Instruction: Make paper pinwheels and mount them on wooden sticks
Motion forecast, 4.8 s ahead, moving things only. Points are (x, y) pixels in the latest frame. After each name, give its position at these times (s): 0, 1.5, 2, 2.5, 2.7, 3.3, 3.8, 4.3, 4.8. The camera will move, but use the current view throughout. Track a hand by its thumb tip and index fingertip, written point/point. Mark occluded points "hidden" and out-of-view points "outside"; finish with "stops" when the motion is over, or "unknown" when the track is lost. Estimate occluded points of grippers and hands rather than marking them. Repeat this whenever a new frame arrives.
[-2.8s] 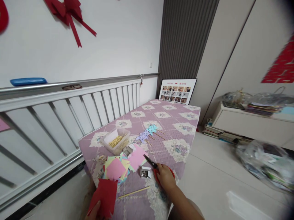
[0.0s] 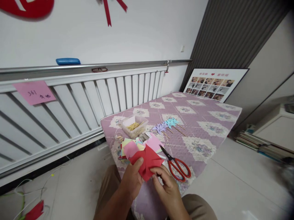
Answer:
red pinwheel paper: (147, 162) (147, 162) (147, 162) (147, 161) (148, 163) (151, 165) (152, 164) (151, 162) (150, 161)
right hand: (154, 174)/(149, 172) (152, 166)/(154, 175) (153, 166)/(154, 176) (155, 169)/(156, 173) (166, 165)/(168, 160) (150, 166)/(149, 162) (152, 165)/(151, 164) (152, 162)/(152, 164) (151, 162)/(149, 161)

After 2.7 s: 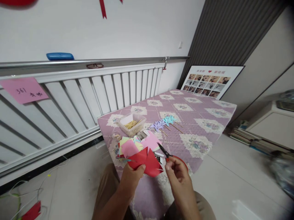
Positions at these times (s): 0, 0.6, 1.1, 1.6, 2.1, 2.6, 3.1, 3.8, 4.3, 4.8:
left hand: (145, 165)/(144, 168) (145, 168)/(144, 172) (147, 164)/(146, 166) (148, 167)/(147, 166) (149, 162)/(149, 161) (147, 160)/(147, 159) (146, 157)/(145, 154) (150, 160)/(150, 157) (152, 160)/(152, 158) (152, 162)/(151, 162)
right hand: (164, 164)/(167, 159) (149, 166)/(147, 161) (150, 164)/(149, 163) (151, 161)/(150, 163) (149, 162)/(147, 160) (152, 161)/(150, 159) (159, 174)/(158, 169) (157, 177)/(151, 170) (156, 173)/(153, 174) (157, 167)/(157, 176)

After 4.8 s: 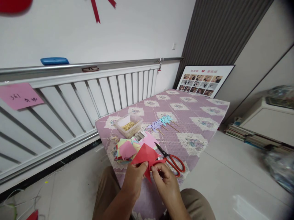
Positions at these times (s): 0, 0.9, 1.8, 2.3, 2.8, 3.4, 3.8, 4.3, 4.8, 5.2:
red pinwheel paper: (147, 159) (147, 161) (151, 168) (153, 167) (152, 169) (153, 163) (152, 161) (151, 162) (149, 165) (149, 167)
left hand: (149, 161)/(147, 161) (149, 163)/(151, 164) (146, 169)/(141, 170) (145, 169)/(142, 168) (145, 171)/(143, 170) (142, 159)/(144, 157) (151, 164)/(152, 163) (150, 161)/(148, 163) (147, 162)/(146, 164) (147, 165)/(147, 170)
right hand: (153, 166)/(153, 175) (153, 165)/(154, 175) (153, 166)/(148, 163) (150, 169)/(147, 165) (150, 172)/(146, 166) (153, 165)/(152, 165) (152, 162)/(150, 161) (149, 162)/(147, 161) (163, 160)/(165, 160) (154, 163)/(154, 167)

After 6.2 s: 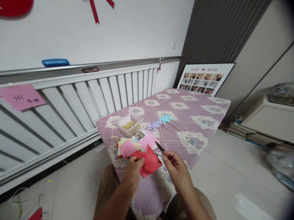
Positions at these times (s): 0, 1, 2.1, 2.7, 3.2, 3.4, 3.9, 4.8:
red pinwheel paper: (148, 161) (150, 157) (149, 158) (149, 158) (147, 157) (149, 162) (151, 167) (153, 163)
left hand: (146, 157)/(144, 159) (149, 158)/(148, 159) (150, 160)/(149, 162) (149, 160)/(150, 161) (144, 158)/(145, 162) (146, 160)/(145, 165) (147, 166)/(143, 168) (148, 163)/(147, 163)
right hand: (163, 156)/(163, 153) (153, 165)/(151, 170) (153, 162)/(155, 170) (153, 161)/(155, 170) (156, 163)/(157, 164) (163, 158)/(167, 149) (151, 165)/(149, 166) (150, 163)/(153, 168)

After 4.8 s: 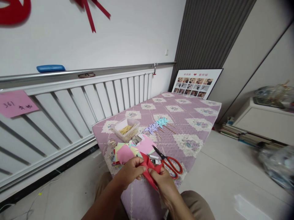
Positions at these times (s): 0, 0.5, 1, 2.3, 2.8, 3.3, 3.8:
red pinwheel paper: (150, 169) (146, 169) (142, 167) (139, 168) (140, 167) (141, 165) (141, 168)
left hand: (145, 169)/(143, 168) (144, 170)/(141, 170) (141, 166)/(139, 166) (136, 171)/(133, 173) (138, 172)/(137, 174) (139, 170)/(140, 172) (140, 172)/(138, 175)
right hand: (147, 168)/(150, 173) (145, 168)/(147, 173) (152, 163)/(152, 160) (144, 170)/(147, 178) (144, 168)/(147, 175) (143, 167)/(148, 153) (142, 168)/(148, 150)

